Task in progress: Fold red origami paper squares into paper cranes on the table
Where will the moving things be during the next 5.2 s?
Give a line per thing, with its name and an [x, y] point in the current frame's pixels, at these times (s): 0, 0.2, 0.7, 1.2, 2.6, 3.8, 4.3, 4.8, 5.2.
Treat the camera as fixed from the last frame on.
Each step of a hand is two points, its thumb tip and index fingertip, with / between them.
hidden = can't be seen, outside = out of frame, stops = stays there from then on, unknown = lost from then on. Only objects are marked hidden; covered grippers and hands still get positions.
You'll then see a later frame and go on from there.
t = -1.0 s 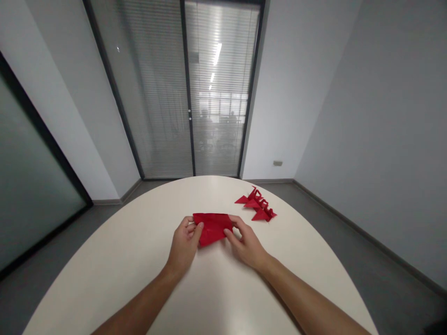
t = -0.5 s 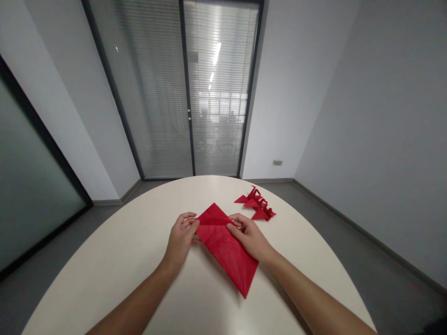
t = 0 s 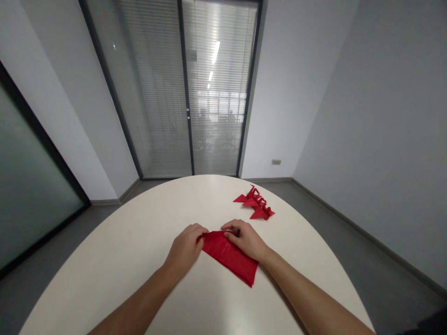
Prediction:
red origami paper sheet: [229, 254] [228, 254] [224, 254] [219, 246] [229, 244] [218, 234] [218, 241] [217, 231] [215, 233]
left hand: [200, 238]/[209, 236] [200, 239]/[209, 238] [215, 247]/[221, 244] [203, 242]/[210, 232] [201, 226]/[202, 226] [211, 244]/[213, 231] [215, 248]/[215, 230] [204, 230]/[211, 230] [199, 225]/[200, 219]
right hand: [226, 234]/[221, 231] [227, 240]/[220, 234] [227, 245]/[216, 238] [226, 244]/[219, 223] [229, 225]/[228, 224] [224, 257]/[214, 253] [223, 260]/[216, 243] [222, 237]/[218, 228] [225, 223]/[225, 215]

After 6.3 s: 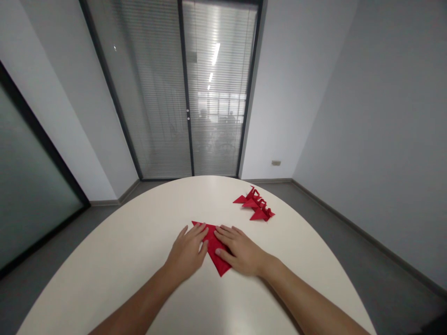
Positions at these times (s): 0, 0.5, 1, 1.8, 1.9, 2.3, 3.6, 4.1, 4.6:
red origami paper sheet: [214, 245] [217, 239] [217, 234] [217, 231] [217, 234] [217, 232] [215, 229] stops
left hand: [204, 241]/[211, 230] [212, 246]/[218, 235] [214, 259]/[217, 239] [206, 244]/[211, 245] [205, 249]/[211, 245] [207, 252]/[213, 244] [211, 247]/[215, 235] [206, 246]/[207, 231] [204, 247]/[206, 231]
right hand: [217, 254]/[212, 233] [212, 269]/[215, 232] [215, 266]/[220, 226] [224, 246]/[219, 231] [226, 243]/[219, 232] [229, 241]/[225, 241] [222, 243]/[215, 237] [219, 253]/[213, 235] [219, 256]/[213, 234]

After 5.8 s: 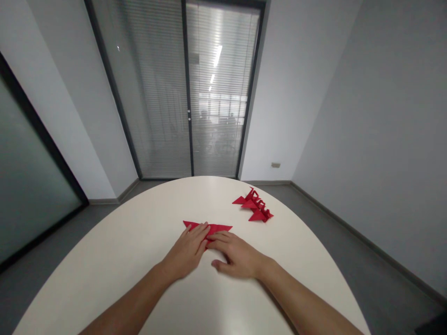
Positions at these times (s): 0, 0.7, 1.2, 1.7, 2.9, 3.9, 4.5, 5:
red origami paper sheet: [210, 231] [212, 240] [212, 254] [211, 243] [214, 238] [214, 241] stops
left hand: [205, 241]/[211, 229] [201, 244]/[211, 239] [202, 252]/[217, 242] [210, 256]/[217, 239] [206, 248]/[215, 241] [198, 237]/[206, 227] [200, 233]/[207, 231] [203, 241]/[210, 230]
right hand: [214, 265]/[205, 248] [221, 239]/[217, 239] [227, 246]/[212, 233] [222, 248]/[212, 237] [225, 241]/[220, 241] [229, 237]/[218, 228] [223, 246]/[208, 232] [216, 260]/[207, 234]

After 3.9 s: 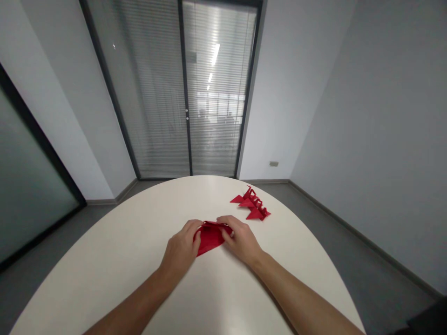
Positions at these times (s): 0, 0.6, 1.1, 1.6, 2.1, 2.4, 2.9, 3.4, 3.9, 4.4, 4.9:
left hand: [196, 234]/[204, 224] [198, 229]/[204, 228] [201, 237]/[207, 227] [206, 247]/[212, 231] [206, 247]/[212, 231] [205, 243]/[211, 229] [202, 247]/[214, 233] [201, 245]/[211, 233] [201, 244]/[208, 230] [203, 244]/[214, 234] [206, 245]/[211, 238]
right hand: [226, 233]/[215, 225] [220, 241]/[206, 229] [213, 255]/[205, 231] [217, 245]/[211, 227] [217, 242]/[215, 224] [216, 251]/[213, 227] [213, 255]/[216, 225] [214, 257]/[217, 225] [215, 256]/[211, 231] [216, 257]/[212, 231] [219, 255]/[214, 233]

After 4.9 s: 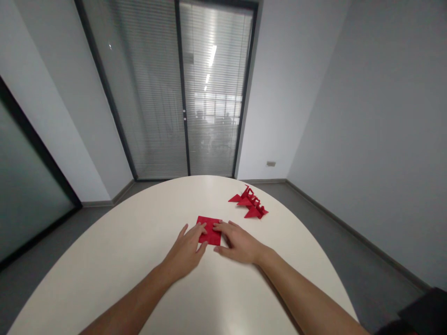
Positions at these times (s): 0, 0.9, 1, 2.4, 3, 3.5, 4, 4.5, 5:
left hand: [204, 241]/[209, 234] [201, 236]/[205, 242] [201, 236]/[204, 242] [203, 242]/[215, 238] [207, 246]/[217, 237] [207, 244]/[211, 230] [209, 241]/[211, 233] [201, 232]/[206, 227] [200, 234]/[207, 225]
right hand: [216, 250]/[212, 228] [218, 236]/[219, 236] [218, 236]/[219, 237] [220, 233]/[213, 228] [218, 239]/[211, 231] [224, 237]/[212, 237] [218, 237]/[216, 239] [221, 234]/[216, 233] [222, 237]/[210, 234]

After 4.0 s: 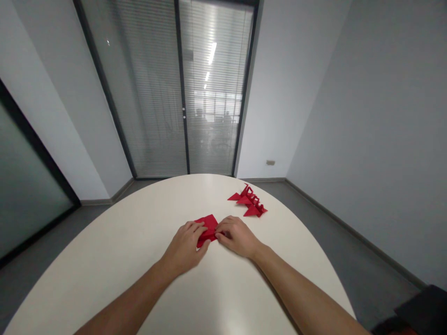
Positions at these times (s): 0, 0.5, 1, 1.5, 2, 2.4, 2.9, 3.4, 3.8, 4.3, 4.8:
left hand: [207, 239]/[210, 231] [199, 230]/[205, 225] [198, 232]/[206, 223] [200, 237]/[210, 234] [202, 236]/[209, 229] [205, 242]/[210, 227] [208, 242]/[210, 227] [203, 237]/[211, 228] [210, 244]/[211, 228] [209, 243]/[207, 218] [203, 234]/[205, 215]
right hand: [217, 235]/[215, 237] [220, 232]/[215, 231] [221, 235]/[208, 232] [216, 237]/[208, 234] [214, 245]/[206, 243] [215, 241]/[209, 236] [216, 244]/[209, 234] [213, 244]/[208, 232] [215, 243]/[207, 231] [215, 235]/[211, 216] [220, 235]/[213, 218]

